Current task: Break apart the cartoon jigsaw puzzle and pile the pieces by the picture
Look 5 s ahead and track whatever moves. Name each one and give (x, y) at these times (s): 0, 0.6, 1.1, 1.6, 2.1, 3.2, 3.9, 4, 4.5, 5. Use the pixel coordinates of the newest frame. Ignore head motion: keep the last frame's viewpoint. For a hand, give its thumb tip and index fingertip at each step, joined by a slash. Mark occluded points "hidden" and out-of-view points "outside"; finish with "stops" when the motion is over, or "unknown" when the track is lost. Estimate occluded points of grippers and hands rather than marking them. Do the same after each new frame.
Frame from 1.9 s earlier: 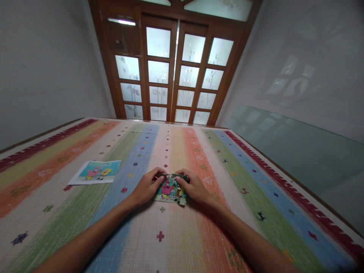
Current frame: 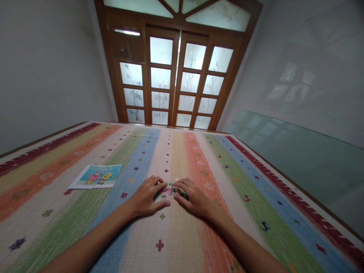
left hand: (170, 202)/(170, 187) (164, 185)/(169, 183) (161, 195)/(161, 193) (163, 195)/(166, 185) (163, 192)/(170, 190) (166, 192)/(175, 185) (165, 188)/(169, 184) (164, 184)/(168, 182) (159, 207)/(165, 184) (163, 189)/(171, 182)
right hand: (175, 197)/(170, 189) (176, 186)/(173, 181) (170, 201)/(168, 183) (173, 191)/(169, 186) (170, 196)/(166, 191) (172, 192)/(165, 185) (173, 192)/(167, 183) (175, 189)/(170, 180) (182, 215)/(175, 186) (178, 193)/(171, 184)

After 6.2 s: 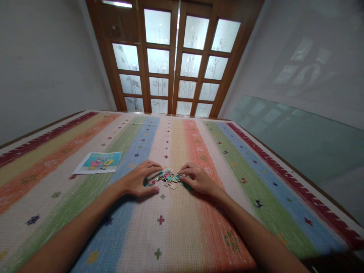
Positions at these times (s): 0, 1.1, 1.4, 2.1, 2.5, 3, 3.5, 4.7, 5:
cartoon jigsaw puzzle: (168, 178) (167, 177) (170, 178) (171, 177) (173, 178) (174, 178) (175, 178) (169, 177) (167, 177)
left hand: (158, 190)/(164, 173) (153, 172)/(154, 174) (158, 182)/(161, 170) (156, 171)/(165, 166) (166, 185)/(170, 173) (165, 180)/(171, 173) (166, 181)/(171, 175) (161, 178)/(167, 166) (159, 172)/(167, 167)
right hand: (180, 178)/(176, 178) (180, 179)/(175, 176) (186, 189)/(181, 176) (188, 177)/(182, 174) (184, 180)/(182, 180) (184, 172)/(183, 175) (186, 172)/(180, 171) (173, 189)/(170, 169) (176, 181)/(166, 168)

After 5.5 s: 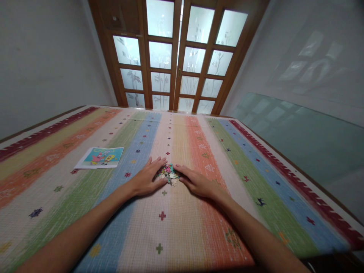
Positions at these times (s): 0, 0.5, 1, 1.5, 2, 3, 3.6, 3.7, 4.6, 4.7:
cartoon jigsaw puzzle: (169, 173) (174, 175) (172, 176) (178, 170) (177, 168) (147, 153) stops
left hand: (166, 180)/(168, 163) (165, 173)/(171, 166) (174, 187)/(175, 166) (185, 178)/(187, 168) (185, 177)/(190, 170) (153, 156)/(152, 142) (152, 153)/(151, 146) (152, 154)/(151, 147) (148, 153)/(142, 144) (151, 155)/(144, 144)
right hand: (180, 180)/(171, 168) (186, 178)/(179, 170) (183, 169)/(175, 167) (191, 159)/(185, 163) (194, 157)/(188, 164) (193, 158)/(188, 166) (191, 159)/(187, 167) stops

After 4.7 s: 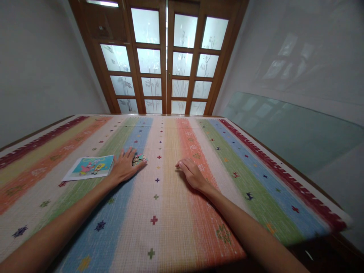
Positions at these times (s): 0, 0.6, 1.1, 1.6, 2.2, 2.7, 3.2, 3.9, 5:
cartoon reference picture sheet: (90, 167) (90, 167) (90, 167) (90, 167) (90, 167) (90, 167) (90, 167) (90, 167) (84, 174)
left hand: (143, 161)/(136, 150) (142, 157)/(141, 149) (143, 158)/(141, 152) (140, 156)/(139, 155) (137, 154)/(136, 148) (141, 157)/(138, 150) (140, 158)/(142, 154) (141, 158)/(143, 153) (103, 177)/(98, 168)

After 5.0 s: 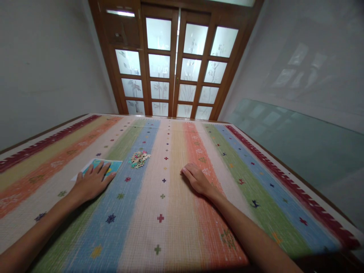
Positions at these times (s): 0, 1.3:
cartoon reference picture sheet: (98, 169) (95, 177)
left hand: (112, 173)/(108, 165) (143, 175)/(145, 158)
right hand: (183, 169)/(185, 178) (194, 177)/(189, 174)

